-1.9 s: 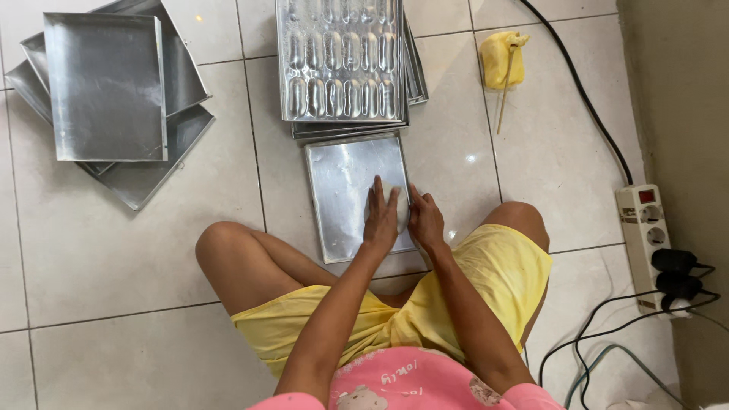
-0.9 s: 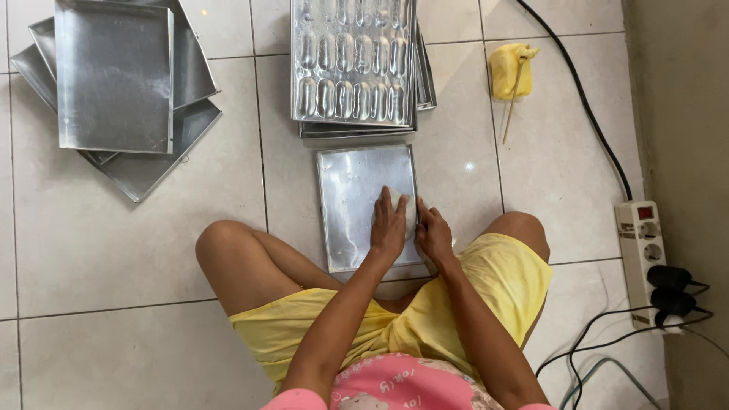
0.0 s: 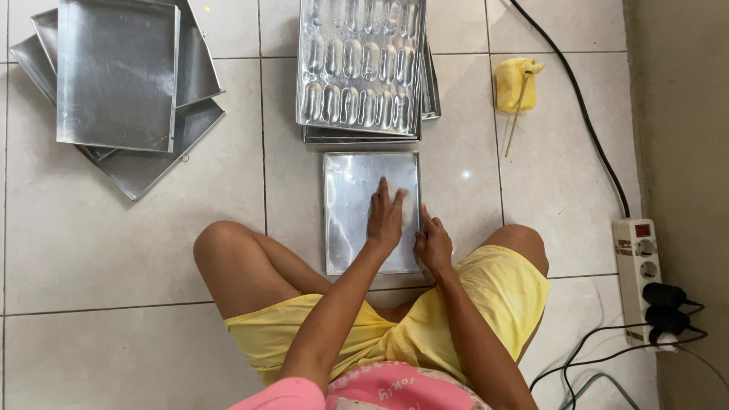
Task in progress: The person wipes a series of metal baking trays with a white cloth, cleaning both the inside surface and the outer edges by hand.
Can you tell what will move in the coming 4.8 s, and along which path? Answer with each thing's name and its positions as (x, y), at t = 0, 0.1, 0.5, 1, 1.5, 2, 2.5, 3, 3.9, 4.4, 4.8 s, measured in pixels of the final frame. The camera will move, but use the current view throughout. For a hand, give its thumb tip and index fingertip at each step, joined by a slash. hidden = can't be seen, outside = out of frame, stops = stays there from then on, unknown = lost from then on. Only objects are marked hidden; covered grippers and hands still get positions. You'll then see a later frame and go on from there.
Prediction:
white cloth: (396, 207) (395, 183) (390, 234) (389, 173) (384, 237) (381, 210) (378, 180) (370, 245) (362, 244) (361, 190) (365, 235)
left hand: (394, 221)/(401, 191) (393, 189)/(398, 164) (387, 247)/(392, 218) (388, 184)/(390, 158) (380, 257)/(385, 221) (378, 229)/(381, 194) (374, 192)/(376, 162) (362, 253)/(369, 229) (352, 254)/(360, 229) (351, 199)/(358, 174) (358, 253)/(362, 220)

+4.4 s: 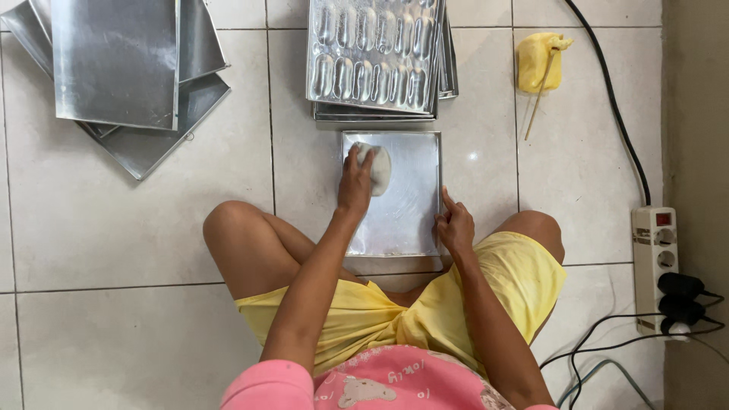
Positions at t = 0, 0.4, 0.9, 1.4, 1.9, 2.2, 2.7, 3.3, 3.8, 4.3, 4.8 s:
white cloth: (374, 169) (377, 216) (394, 183) (422, 181) (417, 223) (419, 171) (416, 226) (420, 186) (422, 202) (409, 231) (402, 160)
left hand: (363, 178)/(371, 152) (369, 234)/(373, 200) (387, 202)/(391, 171) (412, 187)/(420, 167) (404, 233)/(416, 211) (412, 172)/(419, 157) (405, 231)/(416, 214) (410, 193)/(423, 174) (413, 205)/(423, 190) (398, 241)/(405, 220) (391, 167)/(399, 144)
right hand: (439, 216)/(445, 188) (437, 215)/(442, 187) (436, 215)/(443, 187) (433, 232)/(439, 190) (429, 231)/(437, 195) (428, 232)/(436, 195) (430, 229)/(436, 196) (427, 227)/(437, 196) stops

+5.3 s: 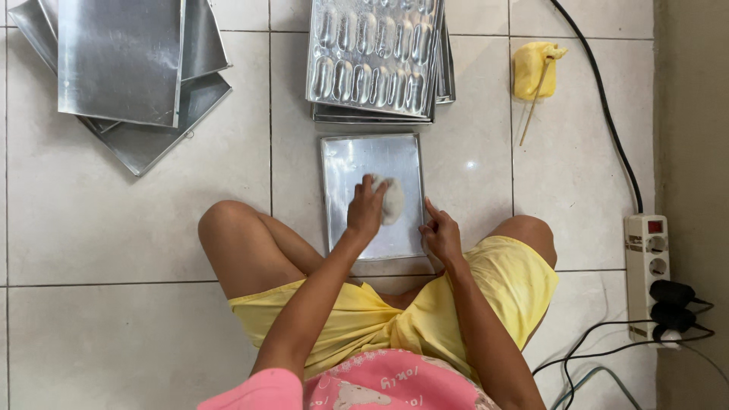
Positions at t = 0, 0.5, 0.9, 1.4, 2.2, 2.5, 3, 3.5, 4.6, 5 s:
white cloth: (387, 198) (387, 224) (372, 155) (383, 229) (368, 222) (374, 151) (381, 224) (410, 191) (410, 225) (408, 167)
left hand: (376, 208)/(384, 186) (376, 232)/(387, 211) (362, 158)/(369, 141) (373, 232)/(382, 217) (359, 226)/(368, 210) (364, 156)/(372, 138) (371, 230)/(382, 213) (404, 193)/(409, 182) (398, 227)/(408, 213) (400, 170)/(406, 157)

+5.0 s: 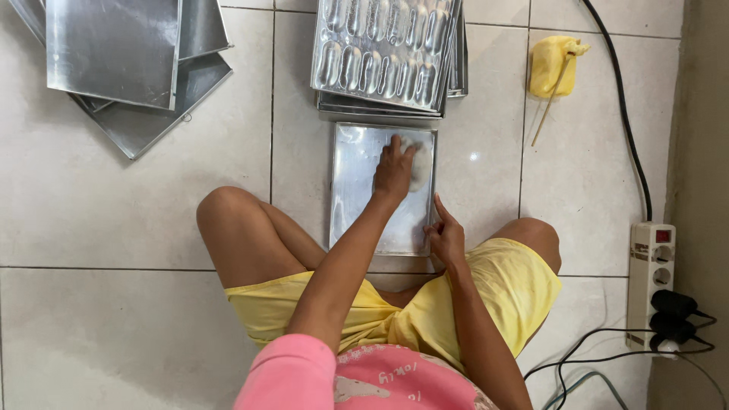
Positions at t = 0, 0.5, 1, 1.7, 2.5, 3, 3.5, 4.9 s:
white cloth: (413, 165) (397, 184) (392, 228) (383, 208) (367, 215) (383, 157) (395, 215) (400, 204)
left hand: (405, 168)/(412, 155) (388, 187)/(394, 171) (378, 234)/(387, 219) (369, 213)/(377, 198) (353, 220)/(365, 204) (371, 160)/(380, 146) (384, 216)/(391, 204) (388, 212)/(394, 183)

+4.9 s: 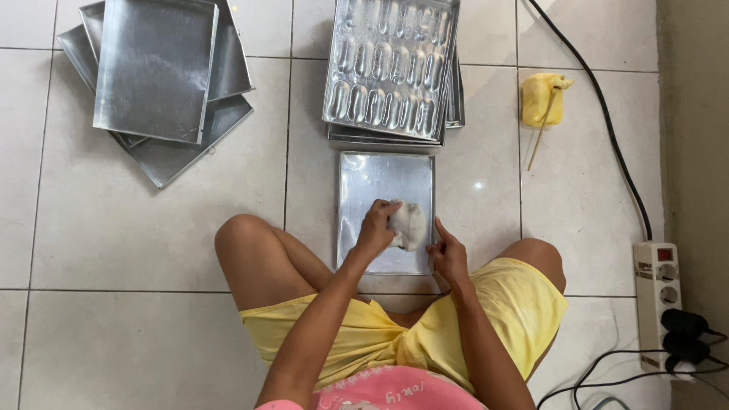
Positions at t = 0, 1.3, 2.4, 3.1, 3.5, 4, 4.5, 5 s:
small flat metal baking tray: (385, 214) (399, 227) outside outside outside (394, 198) (398, 219) (400, 221)
white cloth: (407, 225) (410, 233) outside outside (414, 8) (445, 192) (392, 220) (402, 228)
left hand: (396, 233)/(401, 206) (357, 211)/(352, 211) outside outside outside (364, 193)/(355, 189) (354, 226)/(348, 206) (353, 236)/(351, 213)
right hand: (429, 246)/(436, 218) (401, 239)/(424, 213) outside outside (413, 29)/outside (446, 214)/(462, 161) (392, 238)/(392, 224) (402, 222)/(408, 211)

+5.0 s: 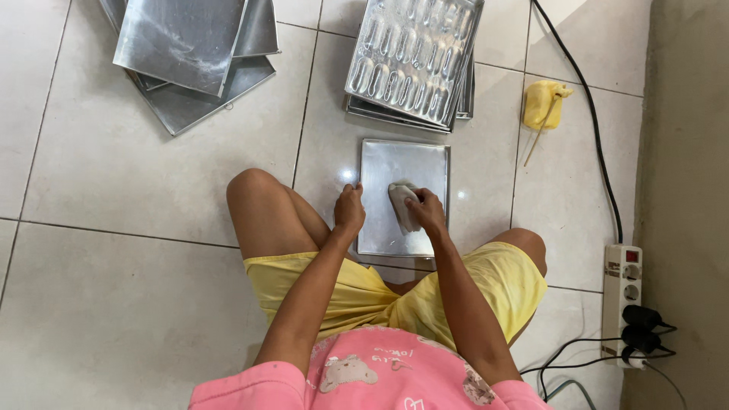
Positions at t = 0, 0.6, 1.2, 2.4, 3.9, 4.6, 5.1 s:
white cloth: (404, 206) (383, 210) (370, 189) (371, 172) (378, 161) (377, 157) (380, 228)
right hand: (405, 200)/(411, 191) (384, 219)/(383, 204) (367, 203)/(375, 196) (374, 187)/(376, 177) (381, 173)/(383, 164) (378, 170)/(384, 148) (386, 240)/(373, 230)

